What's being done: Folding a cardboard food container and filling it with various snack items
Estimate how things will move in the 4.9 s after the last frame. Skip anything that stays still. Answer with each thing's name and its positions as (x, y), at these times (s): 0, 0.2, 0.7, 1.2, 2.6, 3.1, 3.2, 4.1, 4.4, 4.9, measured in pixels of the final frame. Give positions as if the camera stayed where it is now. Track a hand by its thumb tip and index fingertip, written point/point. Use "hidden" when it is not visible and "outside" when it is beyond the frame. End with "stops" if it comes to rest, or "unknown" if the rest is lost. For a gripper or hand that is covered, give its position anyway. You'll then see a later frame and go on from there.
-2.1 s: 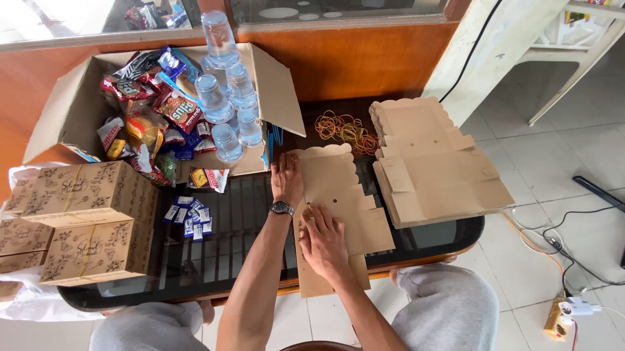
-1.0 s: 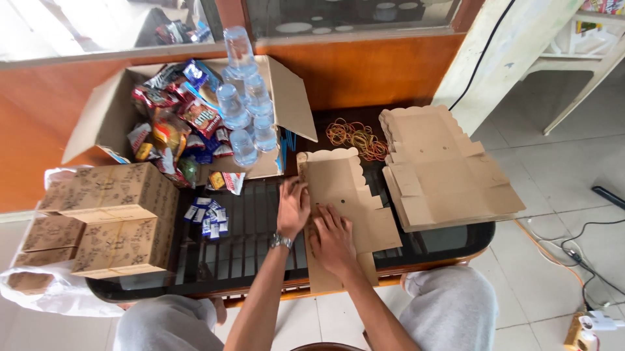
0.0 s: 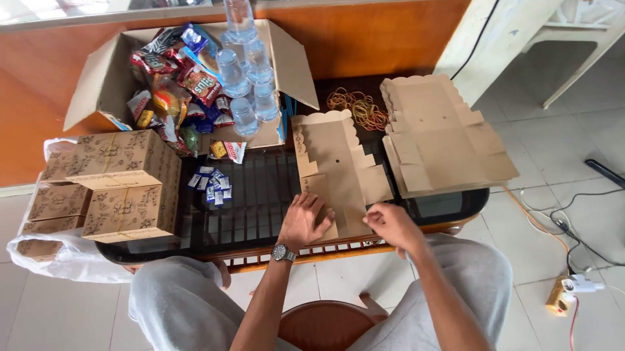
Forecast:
left hand: (333, 216)/(325, 206) (340, 208)/(325, 207) (352, 211)/(334, 196) (351, 213)/(334, 193) (353, 212)/(345, 193) stops
right hand: (369, 222)/(366, 217) (361, 224)/(362, 220) (382, 196)/(403, 195) (384, 193)/(374, 188) (367, 185)/(356, 169) (364, 185)/(355, 169) (363, 186)/(354, 170) (376, 220)/(363, 206) (371, 216)/(358, 198) (366, 190)/(356, 177)

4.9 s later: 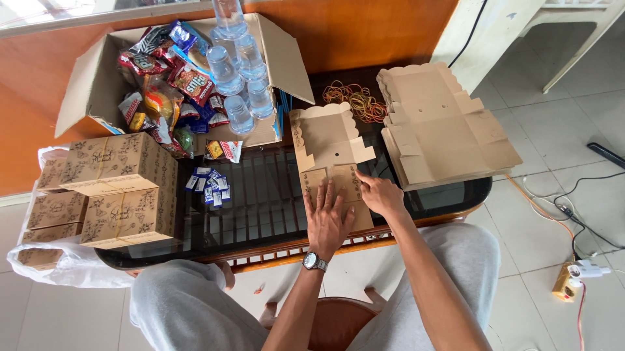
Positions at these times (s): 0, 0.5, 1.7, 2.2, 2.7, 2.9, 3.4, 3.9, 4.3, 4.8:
left hand: (352, 208)/(345, 189) (352, 208)/(344, 188) (350, 177)/(320, 155) (355, 187)/(334, 165) (353, 191)/(334, 162) (352, 192)/(336, 160) (350, 191)/(338, 165) stops
right hand: (366, 185)/(356, 171) (364, 180)/(355, 167) (366, 200)/(356, 188) (369, 186)/(370, 178) (360, 176)/(360, 157) (358, 174)/(356, 159) (354, 178)/(351, 168) (350, 173)/(350, 161) (348, 165)/(347, 152) (346, 162)/(345, 148)

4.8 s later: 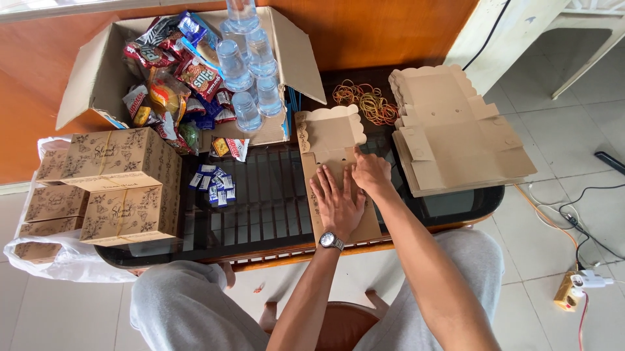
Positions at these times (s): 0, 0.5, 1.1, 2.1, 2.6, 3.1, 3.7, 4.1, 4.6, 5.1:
brown cardboard food container: (336, 173) (337, 175) (337, 174) (342, 210) (342, 221) stops
left hand: (361, 191)/(345, 167) (360, 195)/(345, 168) (360, 194)/(346, 169) (368, 230)/(353, 204) (356, 196)/(349, 196) (353, 182)/(349, 167) (359, 192)/(354, 175) (356, 203)/(352, 175) stops
right hand: (354, 164)/(354, 150) (364, 186)/(361, 172) (360, 178)/(357, 163) (370, 170)/(373, 164) (362, 179)/(365, 175) (362, 177)/(362, 174) (365, 189)/(361, 182) (370, 200)/(361, 185) (363, 193)/(358, 170) (359, 168)/(352, 153)

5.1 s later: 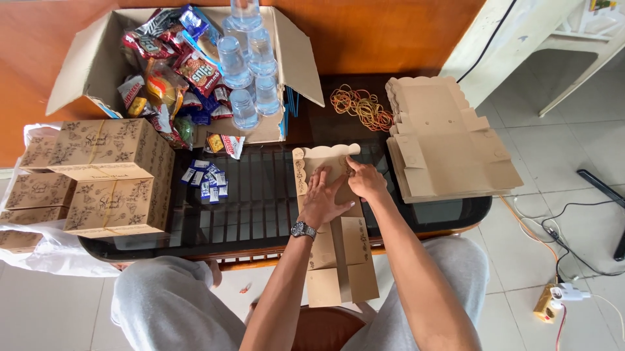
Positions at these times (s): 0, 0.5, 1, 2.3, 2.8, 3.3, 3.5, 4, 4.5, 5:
left hand: (351, 206)/(345, 178) (352, 206)/(345, 177) (356, 207)/(344, 177) (354, 201)/(348, 169) (353, 206)/(344, 162) (352, 205)/(345, 162) (353, 205)/(344, 162) (354, 205)/(345, 163) (354, 205)/(340, 159) (352, 206)/(339, 160)
right hand: (353, 173)/(347, 158) (352, 172)/(347, 156) (359, 185)/(350, 172) (359, 171)/(349, 160) (355, 171)/(362, 151) (353, 171)/(359, 154) (353, 171)/(358, 155) (354, 170)/(347, 152) (355, 169)/(346, 153) (350, 165)/(344, 148)

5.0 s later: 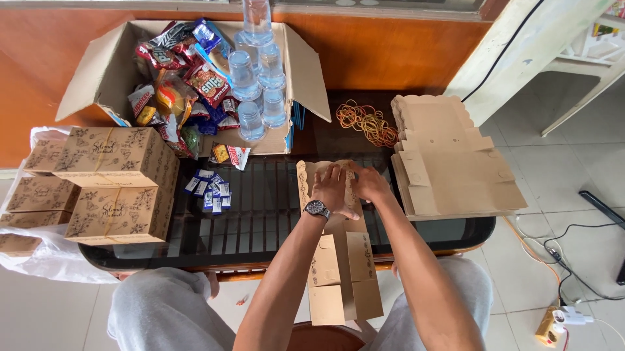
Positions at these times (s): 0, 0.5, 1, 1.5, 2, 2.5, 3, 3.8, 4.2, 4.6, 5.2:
brown cardboard food container: (337, 235) (338, 238) (336, 236) (337, 235) (333, 237) (331, 237) (332, 238) (335, 240) (337, 230) (347, 203) (344, 195)
left hand: (355, 219)/(344, 172) (354, 187)/(354, 164) (303, 173)/(301, 169) (300, 172)/(303, 169) (303, 181)/(305, 181) (309, 181)/(318, 173) (308, 184)/(304, 174) (288, 277)/(273, 287) (308, 270)/(304, 273) (324, 263)/(318, 240) (328, 269)/(326, 247)
right hand: (354, 177)/(349, 161) (353, 179)/(352, 169) (357, 168)/(354, 155) (356, 169)/(354, 168) (354, 179)/(352, 181) (342, 183)/(324, 175) (365, 183)/(354, 175) (368, 248)/(396, 258) (364, 249)/(373, 260) (366, 242)/(370, 228) (365, 246)/(361, 230)

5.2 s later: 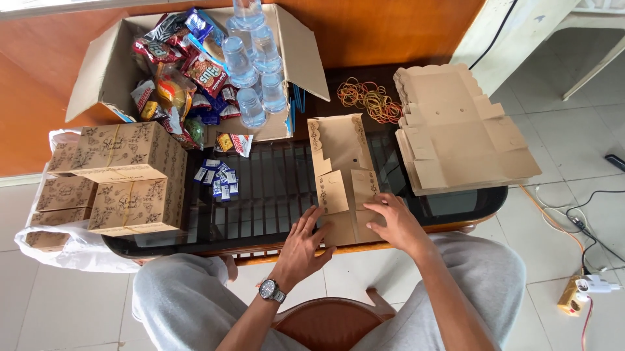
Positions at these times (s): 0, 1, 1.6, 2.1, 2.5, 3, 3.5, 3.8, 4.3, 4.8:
left hand: (334, 249)/(331, 228) (330, 242)/(319, 207) (324, 227)/(317, 219) (328, 225)/(311, 228) (310, 209)/(302, 203) (309, 203)/(302, 206) (311, 199)/(307, 205) (310, 202)/(308, 206) (313, 205)/(309, 208) (302, 209)/(300, 204)
right hand: (369, 225)/(366, 209) (378, 236)/(384, 195) (370, 218)/(379, 211) (369, 209)/(382, 204) (374, 205)/(375, 200) (355, 193)/(362, 187) (310, 212)/(313, 210) (311, 212)/(313, 208) (315, 212)/(313, 209) (318, 211)/(319, 208)

